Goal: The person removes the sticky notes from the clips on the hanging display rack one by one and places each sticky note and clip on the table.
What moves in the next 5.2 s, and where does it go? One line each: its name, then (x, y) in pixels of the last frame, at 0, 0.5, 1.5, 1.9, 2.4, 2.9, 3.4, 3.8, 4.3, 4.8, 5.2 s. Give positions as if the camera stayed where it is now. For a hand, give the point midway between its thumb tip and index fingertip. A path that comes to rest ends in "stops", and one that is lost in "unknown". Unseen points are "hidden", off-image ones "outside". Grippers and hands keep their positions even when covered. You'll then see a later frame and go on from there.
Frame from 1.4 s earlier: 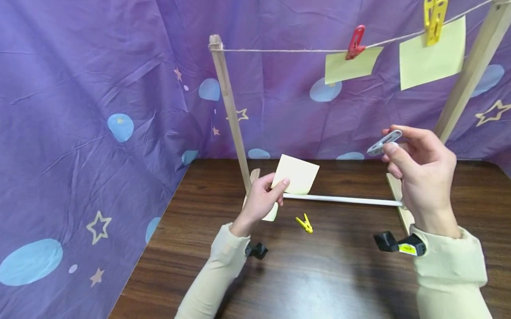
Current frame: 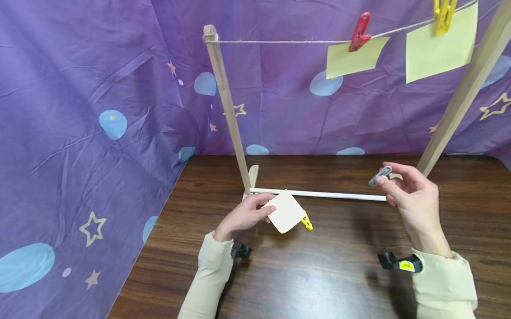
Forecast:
pale yellow sticky note: (285, 212) (285, 232) (284, 236) stops
gray-blue clothespin: (380, 175) (375, 180) (356, 191) (351, 198) (349, 206) (344, 210) (342, 213) (341, 216) stops
left hand: (286, 204) (288, 223) (288, 225) (285, 226) stops
right hand: (385, 172) (378, 177) (358, 192) (353, 200) (350, 206) (345, 209) (343, 212) stops

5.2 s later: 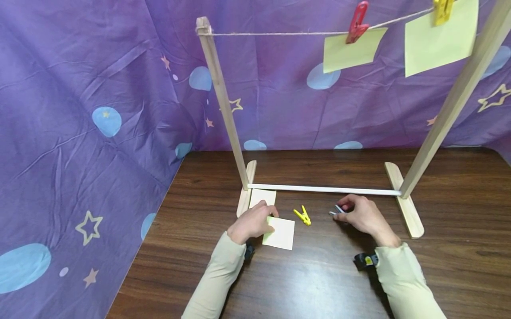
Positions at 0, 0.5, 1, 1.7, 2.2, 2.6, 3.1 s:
left hand: (281, 222) (281, 222) (282, 221) (286, 207) (278, 192) (277, 167) (285, 135)
right hand: (341, 209) (348, 202) (354, 196) (366, 184) (387, 174) (412, 133) unknown

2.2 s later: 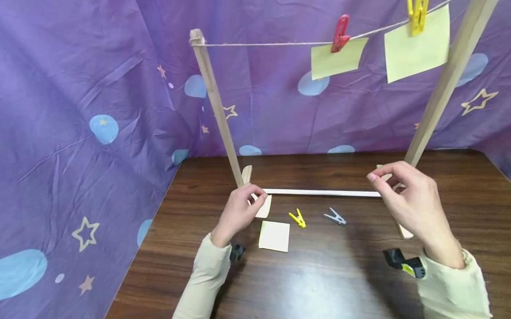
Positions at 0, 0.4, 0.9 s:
left hand: (272, 194) (270, 170) (277, 139)
right hand: (375, 175) (394, 136) unknown

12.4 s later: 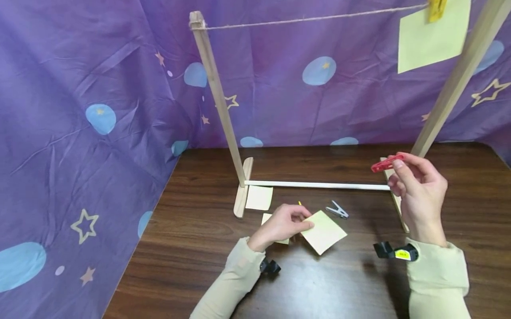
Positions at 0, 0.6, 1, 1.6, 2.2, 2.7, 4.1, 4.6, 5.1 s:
pale yellow sticky note: (322, 232) (318, 244) (315, 250) (313, 260) (314, 262) (317, 265) (321, 268) stops
red clothespin: (387, 164) (385, 166) (376, 174) (378, 182) (375, 184) (367, 193) (362, 205) (360, 208) (360, 209)
left hand: (319, 222) (320, 231) (318, 236) (318, 242) (319, 246) (321, 248) stops
right hand: (400, 158) (394, 162) (382, 169) (383, 174) (373, 182) (368, 192) (363, 206) stops

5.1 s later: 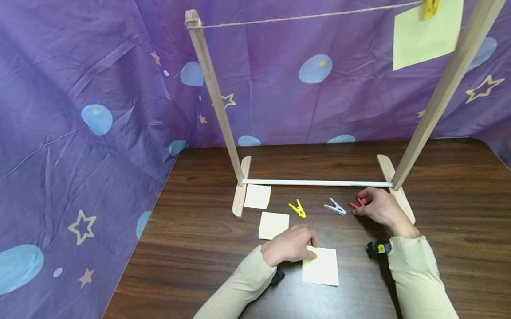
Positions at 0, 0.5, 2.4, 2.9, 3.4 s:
red clothespin: (358, 206) (360, 208) (367, 211) stops
left hand: (320, 249) (320, 249) (329, 166) (345, 122) (351, 104)

